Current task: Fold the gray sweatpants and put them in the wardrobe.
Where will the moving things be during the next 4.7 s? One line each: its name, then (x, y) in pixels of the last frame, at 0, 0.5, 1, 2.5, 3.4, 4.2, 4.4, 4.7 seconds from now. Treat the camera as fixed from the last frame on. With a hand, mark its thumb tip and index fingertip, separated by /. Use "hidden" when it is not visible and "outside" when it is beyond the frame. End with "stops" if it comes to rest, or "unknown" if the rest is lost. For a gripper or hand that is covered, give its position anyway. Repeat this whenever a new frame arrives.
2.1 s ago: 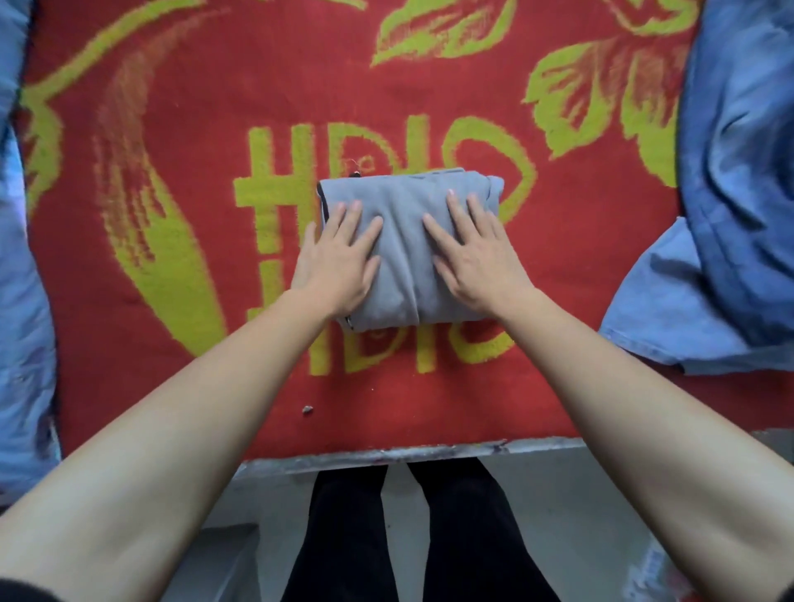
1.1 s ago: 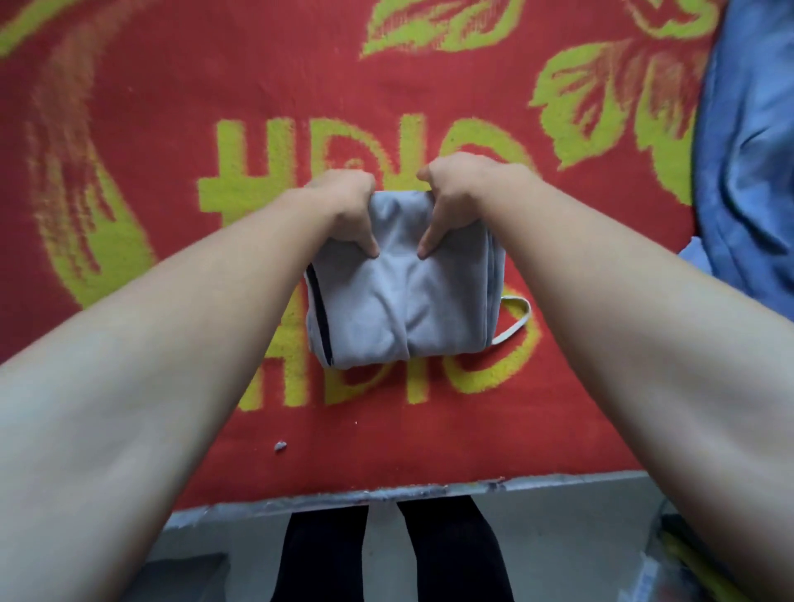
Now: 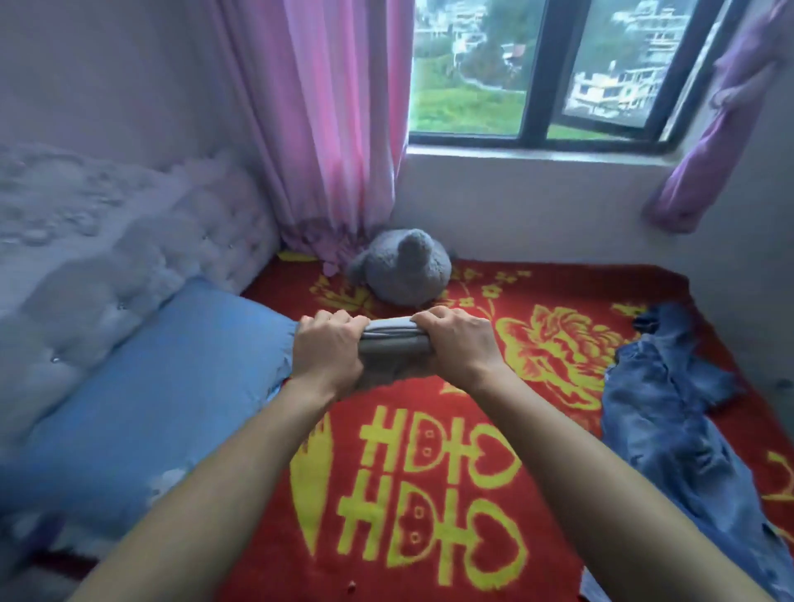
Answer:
gray sweatpants: (396, 350) outside hidden hidden hidden hidden hidden hidden
left hand: (353, 359)/(360, 336) outside unknown
right hand: (414, 359)/(414, 324) outside/(214, 559) unknown

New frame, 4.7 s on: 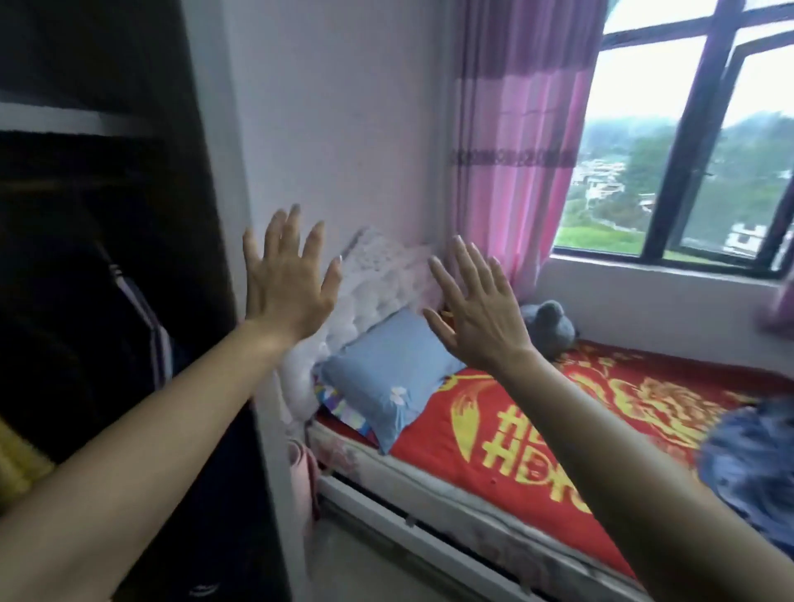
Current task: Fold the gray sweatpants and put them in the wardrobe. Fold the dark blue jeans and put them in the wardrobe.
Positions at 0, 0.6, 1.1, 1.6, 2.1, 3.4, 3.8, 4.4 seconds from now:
dark blue jeans: (751, 459) (751, 459) (751, 459) (751, 459) (751, 459) (661, 463) (635, 485) (639, 498)
left hand: (333, 260)/(314, 228) (637, 357)/(623, 332) (741, 364)/(735, 345) (774, 424)/(758, 408) (725, 491)/(709, 476) (588, 458)/(581, 466) (568, 446)/(553, 439) (570, 460)/(569, 460)
right hand: (429, 310)/(437, 260) (779, 415)/(793, 386) outside outside outside (674, 449)/(694, 470) (650, 497)/(642, 498) (637, 454)/(630, 438)

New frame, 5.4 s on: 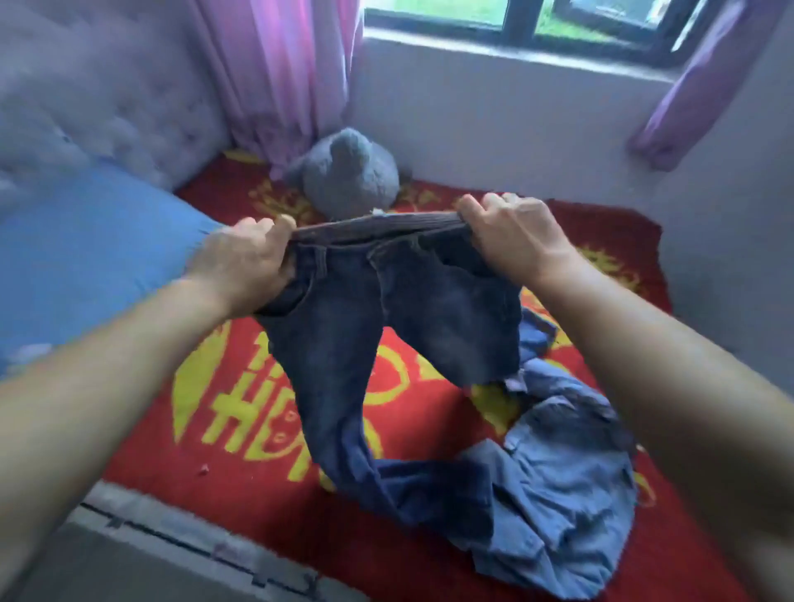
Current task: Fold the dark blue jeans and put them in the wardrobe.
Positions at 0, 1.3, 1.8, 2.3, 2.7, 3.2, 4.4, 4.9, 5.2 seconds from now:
dark blue jeans: (372, 323) hidden (363, 42) outside (265, 339) (258, 447) (308, 473) (317, 466) (312, 462)

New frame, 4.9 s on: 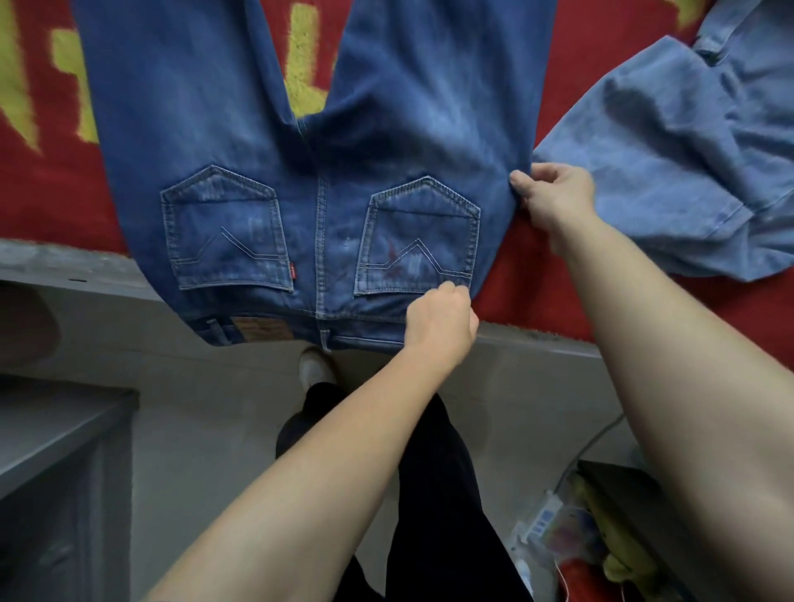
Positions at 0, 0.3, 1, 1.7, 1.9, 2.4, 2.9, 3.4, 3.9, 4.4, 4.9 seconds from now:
dark blue jeans: (323, 149) (309, 140) (201, 105) (204, 122) (196, 75) (218, 102) (208, 66) (204, 30) outside outside outside
left hand: (468, 301)/(458, 301) (444, 305)/(436, 311) (152, 288)/(151, 292) (167, 294)/(153, 294) (105, 244)/(111, 238) (160, 64)/(141, 16) (162, 63)/(143, 15) (143, 40)/(139, 20) outside outside outside
right hand: (509, 174)/(509, 180) (494, 149)/(490, 134) (73, 107)/(88, 60) (104, 148)/(124, 107) (123, 92)/(137, 79) (230, 46)/(244, 4) (229, 47)/(241, 5) outside outside outside outside

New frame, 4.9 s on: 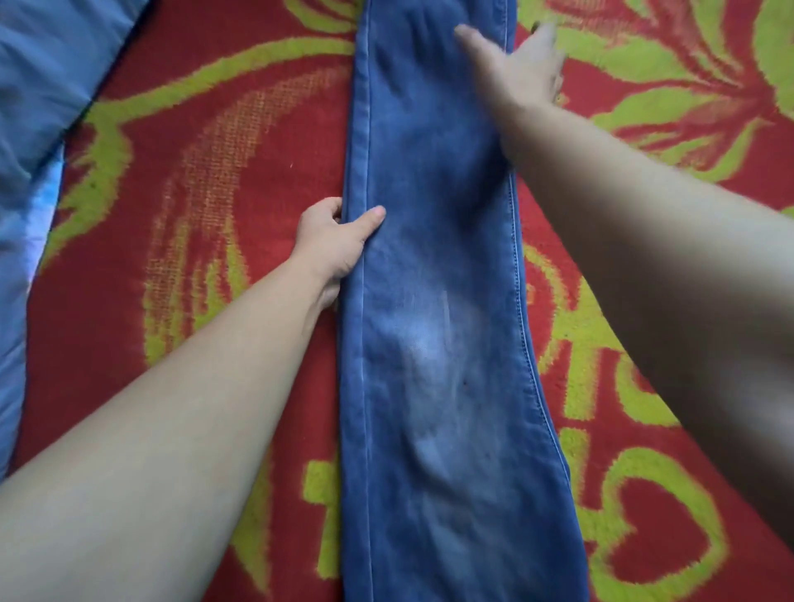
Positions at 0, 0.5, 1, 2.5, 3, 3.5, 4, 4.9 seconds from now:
dark blue jeans: (437, 310) (435, 298) (436, 297) (456, 526) outside outside outside outside
left hand: (384, 213)/(375, 214) (379, 212)/(372, 213) (372, 205)/(370, 208) outside outside outside outside outside
right hand: (451, 23)/(519, 36) outside (443, 148)/(491, 91) outside outside outside outside outside

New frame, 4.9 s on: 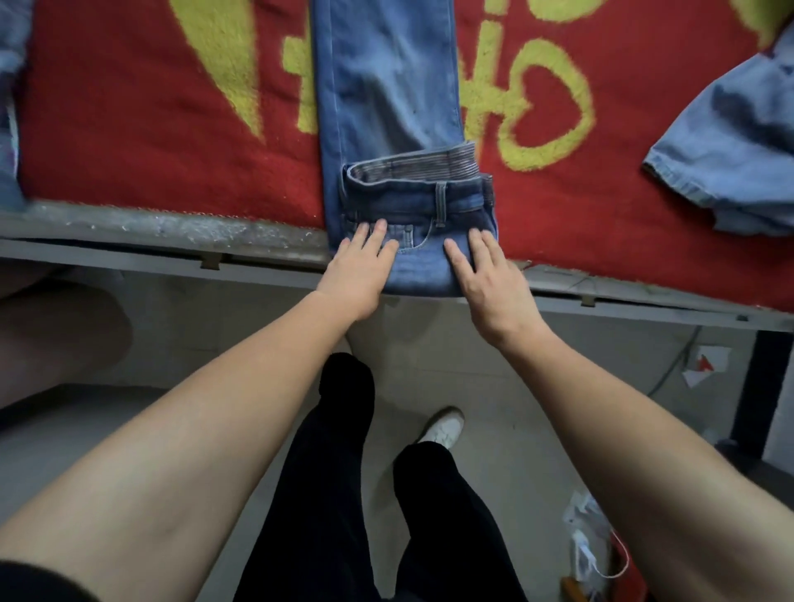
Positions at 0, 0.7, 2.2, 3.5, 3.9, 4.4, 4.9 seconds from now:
dark blue jeans: (403, 143) (374, 57) (385, 60) outside (388, 65) (389, 80) (387, 80)
left hand: (364, 287)/(389, 235) (326, 202)/(325, 179) (313, 18)/(283, 27) outside (327, 117)/(349, 116) (329, 178)/(335, 148) (366, 156)/(343, 161)
right hand: (483, 291)/(457, 238) (477, 228)/(470, 160) (449, 8)/(465, 2) outside (455, 123)/(433, 109) (450, 167)/(436, 138) (422, 153)/(438, 165)

